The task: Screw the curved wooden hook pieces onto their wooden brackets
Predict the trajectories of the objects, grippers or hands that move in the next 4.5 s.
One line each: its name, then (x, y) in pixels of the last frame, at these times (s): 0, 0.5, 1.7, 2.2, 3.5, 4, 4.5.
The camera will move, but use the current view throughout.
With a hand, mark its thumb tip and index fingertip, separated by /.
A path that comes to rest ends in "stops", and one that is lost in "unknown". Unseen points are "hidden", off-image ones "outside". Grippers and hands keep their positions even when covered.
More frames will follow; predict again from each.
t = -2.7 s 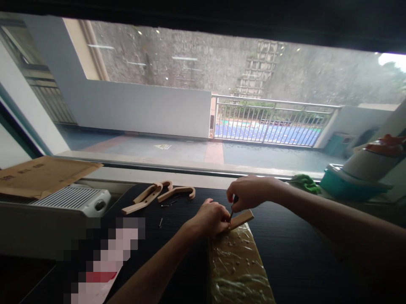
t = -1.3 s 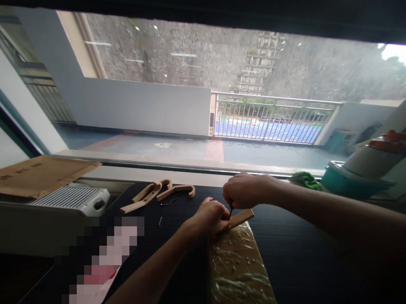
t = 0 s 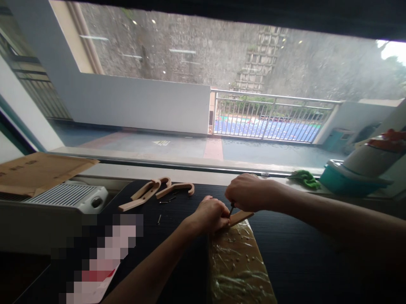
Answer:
right hand: (240, 204)/(239, 208) (236, 206)/(234, 209) (236, 203)/(238, 212) (233, 203)/(232, 205) (239, 200)/(242, 207) (238, 203)/(242, 210) (237, 202)/(233, 201)

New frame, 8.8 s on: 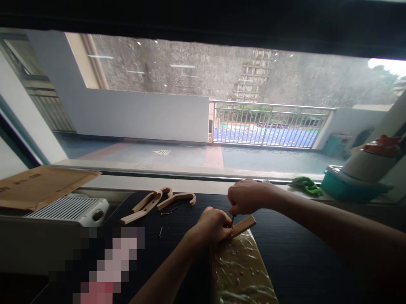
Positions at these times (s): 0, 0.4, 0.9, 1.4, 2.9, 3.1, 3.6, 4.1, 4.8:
right hand: (234, 213)/(235, 210) (233, 211)/(237, 211) (233, 211)/(233, 211) (236, 210)/(233, 211) (231, 208)/(234, 210) (235, 211)/(236, 215) (227, 195)/(245, 205) (230, 212)/(234, 211) (237, 211)/(235, 216)

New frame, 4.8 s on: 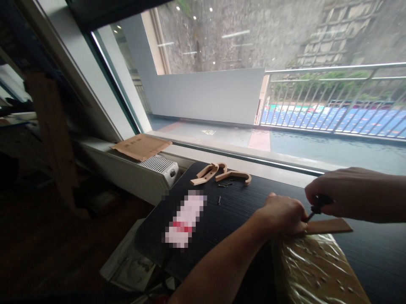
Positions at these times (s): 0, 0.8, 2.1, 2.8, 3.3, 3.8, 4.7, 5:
black-handled screwdriver: (316, 209) (316, 210) (324, 212) (351, 215) (345, 213) (367, 202) (332, 208) outside
curved wooden hook: (313, 227) (315, 223) (317, 222) (304, 224) (301, 224) (301, 224) (310, 234) (365, 246)
tape-wrapped cardboard block: (315, 269) (315, 269) (315, 269) (315, 269) (315, 269) (315, 269) (315, 250) (352, 244)
small metal screw: hidden hidden hidden (302, 223) (302, 223) (302, 223) (314, 234) (379, 249)
left hand: (309, 227)/(306, 230) (308, 222)/(304, 226) (307, 223)/(304, 227) (298, 234)/(281, 197) (298, 239)/(288, 215) (292, 235)/(280, 203) (298, 243)/(288, 211) (343, 257)/(323, 190)
right hand: (323, 204)/(320, 209) (327, 208)/(320, 208) (329, 211)/(330, 211) (350, 226)/(334, 212) (337, 222)/(326, 217) (376, 209)/(357, 202) (342, 213)/(330, 209) outside/(391, 189)

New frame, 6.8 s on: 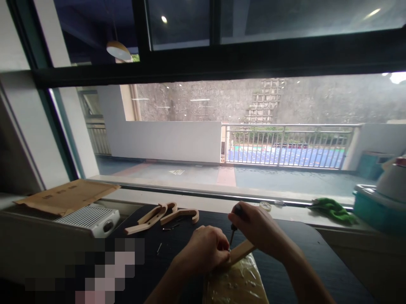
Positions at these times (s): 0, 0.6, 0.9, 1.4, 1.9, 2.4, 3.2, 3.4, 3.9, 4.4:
black-handled screwdriver: (235, 223) (231, 231) stops
small metal screw: (230, 251) (226, 257) (226, 258) (226, 257) (226, 257) (226, 257) (226, 256) (226, 256) (227, 256) (227, 259)
left hand: (229, 257)/(230, 260) (225, 260)/(228, 264) (225, 259)/(227, 266) (227, 264)/(226, 264) (228, 265)/(226, 267) (228, 263)/(225, 265) (228, 259)/(226, 267) (228, 259)/(226, 266) (230, 257)/(226, 265) (221, 280)/(219, 269)
right hand: (231, 217)/(238, 225) (228, 219)/(237, 228) (227, 221)/(236, 230) (228, 229)/(231, 231) (229, 230)/(227, 217) (229, 224)/(223, 213) (229, 225)/(221, 213) (227, 223)/(223, 217) (227, 223)/(222, 213) (226, 224)/(220, 215)

